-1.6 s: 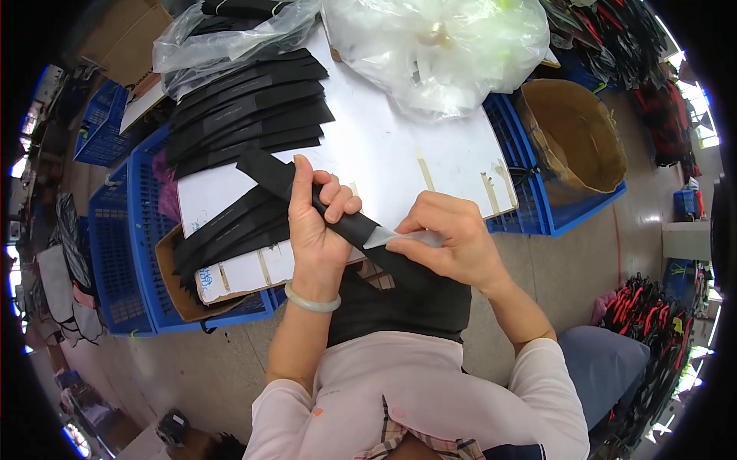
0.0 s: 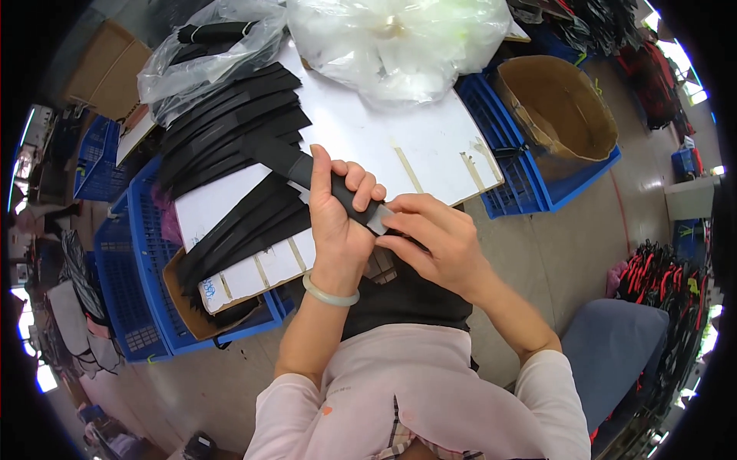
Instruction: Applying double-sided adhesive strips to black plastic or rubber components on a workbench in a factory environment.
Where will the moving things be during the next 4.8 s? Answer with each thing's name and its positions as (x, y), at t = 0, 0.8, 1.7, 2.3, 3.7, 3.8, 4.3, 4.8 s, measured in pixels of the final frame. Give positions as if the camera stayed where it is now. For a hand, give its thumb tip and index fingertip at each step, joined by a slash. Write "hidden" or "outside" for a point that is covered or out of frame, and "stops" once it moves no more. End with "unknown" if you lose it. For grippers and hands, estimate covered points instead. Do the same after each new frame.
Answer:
black fabric strap: (346, 199) (335, 195) (332, 199) (383, 214) stops
left hand: (310, 146)/(338, 170) (297, 152)/(325, 173) (315, 182)/(375, 180) (253, 239)/(223, 217) (405, 237)/(412, 201) (407, 233)/(415, 201) (406, 233)/(414, 203) (421, 229)/(421, 199)
right hand: (391, 234)/(397, 223) (374, 242)/(364, 216) (394, 237)/(398, 226) (424, 208)/(419, 199) (440, 214)/(425, 201) (442, 213)/(428, 201) (439, 214)/(428, 200) (327, 242)/(316, 230)

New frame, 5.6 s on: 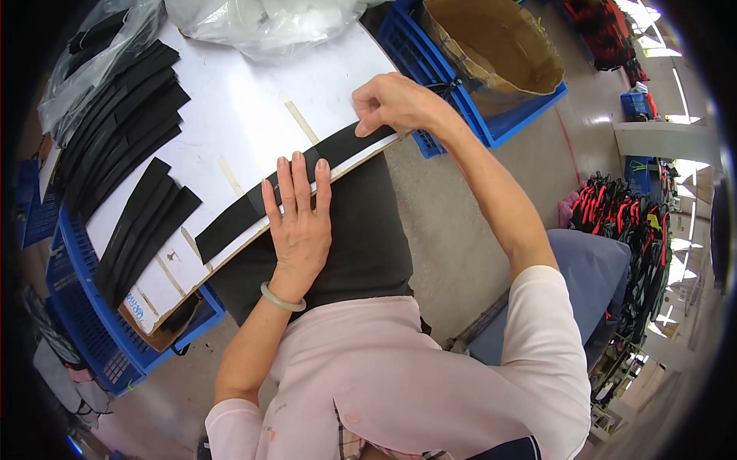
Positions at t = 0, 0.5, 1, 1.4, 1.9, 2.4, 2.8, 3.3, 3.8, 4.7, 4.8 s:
black fabric strap: (295, 181) (290, 183) (218, 208) (155, 226) (133, 240) stops
black fabric strap: hidden hidden hidden (123, 171) (84, 206) (102, 205) (150, 157) (176, 137) (193, 190) (158, 175) (163, 171)
translucent white strip: hidden hidden hidden hidden hidden hidden hidden hidden hidden (219, 144) (237, 136)
left hand: (310, 203)/(320, 163) (316, 201)/(317, 163) (222, 224)/(211, 189) (168, 236)/(149, 218) (138, 230)/(113, 220) (84, 196)/(104, 162) (104, 146)/(130, 130) (127, 135)/(161, 111) (159, 155)/(183, 178) (217, 156)/(218, 125) (215, 144)/(216, 123)
right hand: (365, 131)/(379, 121) (367, 127)/(381, 118) (355, 141)/(360, 131) (126, 131)/(112, 118) (115, 165)/(114, 157) (177, 188)/(191, 184) (210, 151)/(213, 137) (222, 162)/(228, 125) (282, 13)/(293, 14) (256, 144)/(252, 137) (261, 144)/(261, 137)

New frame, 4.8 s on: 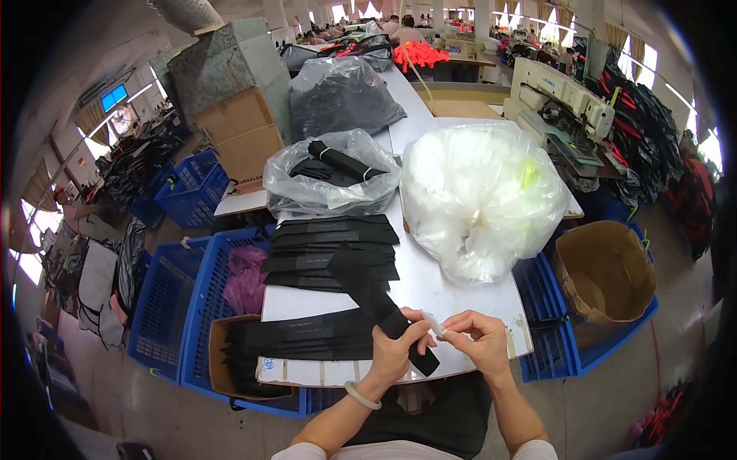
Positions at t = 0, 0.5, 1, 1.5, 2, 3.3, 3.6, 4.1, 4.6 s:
black fabric strap: (389, 319) (396, 325) (381, 331) (379, 332) (380, 330) (378, 328) (398, 348) (408, 362) (439, 359)
translucent white strip: (435, 325) (438, 335) (426, 357) (420, 352) (407, 348) hidden hidden hidden hidden
left hand: (424, 324)/(426, 311) (428, 331)/(432, 329) (354, 285)/(370, 309) (356, 300)/(376, 321) (351, 293)/(372, 316) (364, 298)/(383, 321) (417, 344)/(424, 352) (428, 369)/(421, 336) (328, 344)/(311, 315)
right hand: (445, 336)/(447, 332) (434, 344)/(442, 333) (420, 367)/(432, 359) (408, 357)/(423, 348) (419, 358)/(424, 351) (404, 377)/(403, 354) (429, 384)/(426, 361) (438, 373)/(445, 362) (465, 368)/(466, 362)

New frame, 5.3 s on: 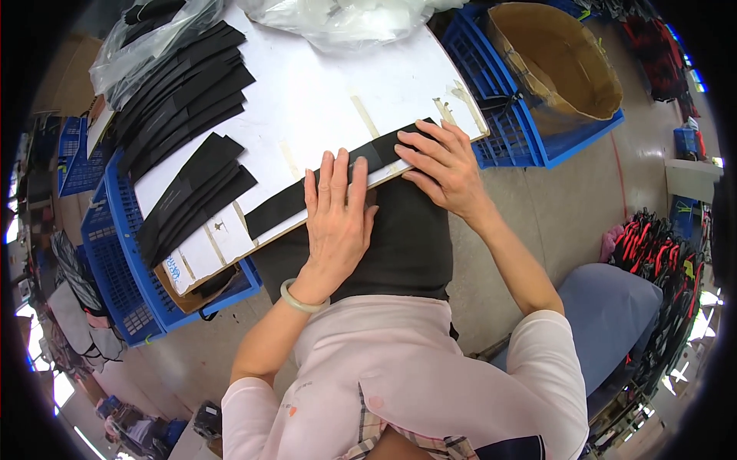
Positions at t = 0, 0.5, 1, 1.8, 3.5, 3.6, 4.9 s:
black fabric strap: (341, 171) (343, 169) (347, 167) (356, 167) (359, 166) (356, 167) (347, 170)
left hand: (368, 209)/(360, 162) (374, 206)/(374, 158) (372, 196)/(374, 158) (371, 193)/(373, 161) (382, 195)/(380, 161) (384, 196)/(384, 161) (368, 193)/(370, 161)
right hand: (410, 174)/(404, 152) (411, 171)/(407, 150) (411, 170)/(407, 149) (415, 169)/(410, 149) (377, 175)/(370, 159) (351, 185)/(341, 168) (435, 129)/(445, 122)

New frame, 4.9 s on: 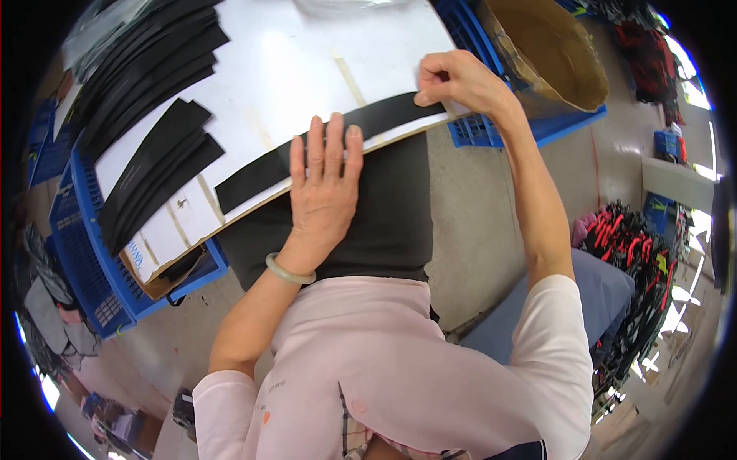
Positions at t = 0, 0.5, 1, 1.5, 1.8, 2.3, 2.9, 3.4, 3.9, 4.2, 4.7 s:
black fabric strap: (325, 140) (338, 138) (333, 140) (329, 145) (330, 142) (307, 166) (157, 159) (145, 161) stops
black fabric strap: hidden hidden hidden hidden hidden hidden (143, 83) (144, 119) (243, 107) (244, 72) (242, 72)
left hand: (350, 165)/(355, 129) (360, 164)/(365, 128) (364, 169)/(368, 134) (375, 162)/(376, 124) (376, 163)/(376, 125) (356, 183)/(354, 156) (175, 156)/(163, 148) (125, 119)/(140, 89) (205, 57)/(240, 59) (199, 24)/(241, 28) (186, 41)/(228, 31)
right hand: (426, 101)/(438, 95) (438, 98)/(448, 90) (365, 116)/(369, 95) (277, 171)/(278, 158) (273, 173)/(280, 159) (299, 99)/(299, 93) (161, 82)/(151, 73) (188, 108)/(198, 101) (298, 140)/(301, 143) (302, 103)/(313, 94) (286, 117)/(310, 80)

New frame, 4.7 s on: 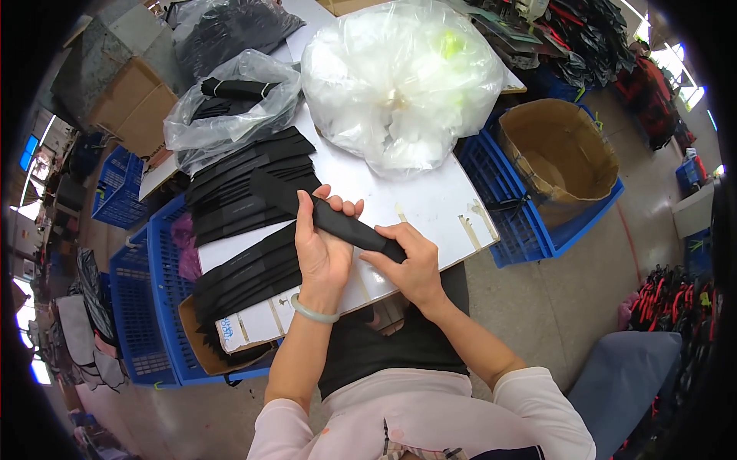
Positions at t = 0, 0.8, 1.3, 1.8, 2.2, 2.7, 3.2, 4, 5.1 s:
black fabric strap: (339, 224) (308, 256) (321, 249) (317, 253) (327, 245) (327, 251) (321, 249) (316, 249) (329, 254)
translucent white strip: hidden (384, 133) (357, 221) (364, 244) (387, 268) (375, 274) (360, 263) hidden hidden
left hand: (301, 194)/(328, 193) (311, 227)/(316, 248) (348, 238)/(348, 221) (343, 238)/(336, 234) (279, 203)/(308, 226) (286, 214)/(315, 236) (280, 215)/(310, 235) (276, 217)/(303, 235) (324, 242)/(360, 233)
right hand: (366, 257)/(381, 234) (389, 136)/(385, 132) (345, 225)/(356, 215) (358, 256)/(363, 245) (383, 278)/(392, 268) (366, 275)/(379, 265) (370, 274)/(373, 265) (354, 297)/(343, 267) (393, 284)/(393, 264)

